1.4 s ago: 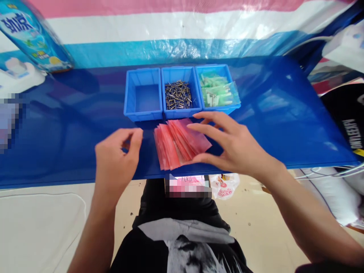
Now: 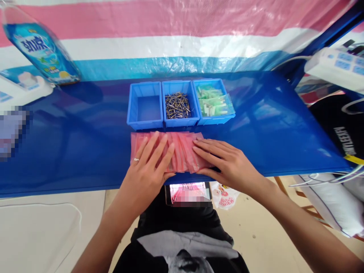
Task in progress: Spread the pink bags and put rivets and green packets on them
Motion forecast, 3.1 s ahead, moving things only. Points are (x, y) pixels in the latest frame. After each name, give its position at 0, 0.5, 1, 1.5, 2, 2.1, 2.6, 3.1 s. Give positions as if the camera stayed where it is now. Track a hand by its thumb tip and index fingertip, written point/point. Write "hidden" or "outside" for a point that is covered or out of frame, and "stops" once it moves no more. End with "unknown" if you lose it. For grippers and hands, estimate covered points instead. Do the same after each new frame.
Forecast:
stack of pink bags: (171, 152) (176, 148) (175, 147) (176, 147) (177, 144) (177, 144) (181, 146) (183, 144)
left hand: (174, 171)/(175, 147) (193, 162)/(199, 145) (188, 159)/(199, 142) (183, 161)/(194, 143) (168, 164)/(173, 152) (174, 163)/(175, 147) (144, 159)/(138, 141) (145, 150)/(141, 135)
right hand: (195, 172)/(192, 147) (207, 163)/(205, 148) (207, 160)/(200, 145) (199, 161)/(194, 144) (191, 154)/(183, 144) (193, 154)/(184, 143) (173, 159)/(165, 148) (166, 160)/(156, 152)

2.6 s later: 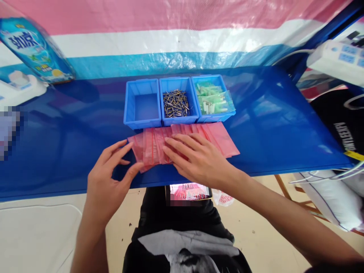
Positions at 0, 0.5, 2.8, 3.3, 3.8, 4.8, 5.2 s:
handful of metal rivets: (176, 104) (176, 104) (174, 95) (175, 91) (179, 95) (176, 135) (176, 135)
left hand: (142, 160)/(136, 142) (144, 150)/(139, 134) unknown
right hand: (172, 159)/(164, 148) (166, 160)/(155, 152) (179, 106)/(176, 102) (180, 105)/(175, 99) (183, 106)/(181, 104) (183, 107)/(177, 108) (177, 109)/(178, 110)

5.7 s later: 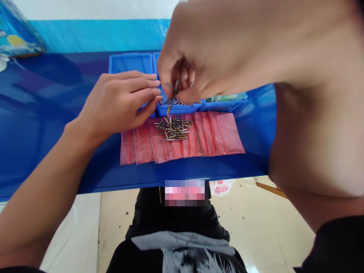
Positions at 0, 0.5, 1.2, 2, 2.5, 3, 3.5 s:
left hand: (155, 101)/(158, 98) (163, 111)/(161, 96) stops

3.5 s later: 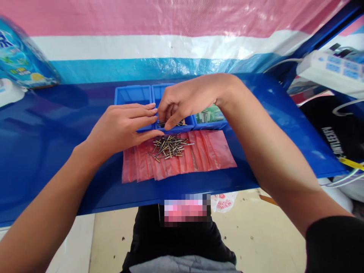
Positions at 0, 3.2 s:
right hand: (166, 130)/(165, 129) (171, 119)/(169, 117)

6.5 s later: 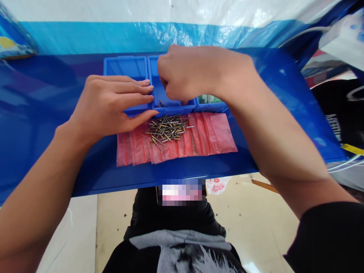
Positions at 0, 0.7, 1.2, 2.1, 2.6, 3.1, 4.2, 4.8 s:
small handful of metal rivets: hidden (159, 98) (163, 100) (172, 104) hidden hidden hidden hidden
bunch of green packets: (209, 99) (209, 99) (209, 99) (209, 99) (209, 99) (209, 99) (246, 46) (138, 136)
left hand: (154, 114)/(155, 99) (153, 116)/(155, 101) (153, 116)/(156, 100) (153, 111)/(152, 104) (153, 113)/(158, 102) (157, 114)/(158, 98) (142, 166)/(143, 151) (126, 159)/(107, 136)
right hand: (171, 94)/(177, 99) (163, 99)/(168, 103) unknown

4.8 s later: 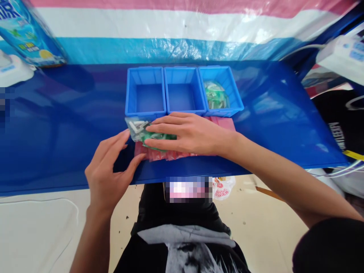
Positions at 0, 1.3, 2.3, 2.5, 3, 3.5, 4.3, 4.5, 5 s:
bunch of green packets: (155, 135) (185, 128) (186, 131) (186, 131) (186, 131) (186, 131) (186, 131) (186, 131) (163, 139)
bunch of green packets: (216, 96) (216, 96) (216, 95) (214, 94) (218, 79) (168, 147) (218, 129) (211, 131) (187, 128)
left hand: (142, 155)/(132, 133) (180, 149)/(193, 136) (151, 135)/(165, 125) (138, 140)/(147, 129) (135, 141)/(135, 125) (167, 173)/(176, 167) (181, 179)/(192, 171) (157, 156)/(166, 144) (153, 147)/(161, 132)
right hand: (164, 143)/(146, 142) (231, 133)/(220, 129) (212, 113)/(204, 84) (209, 112)/(203, 90) (200, 75)/(184, 75) (168, 141)/(156, 138) (218, 125)/(198, 122) (218, 125)/(198, 120) (185, 136)/(170, 126)

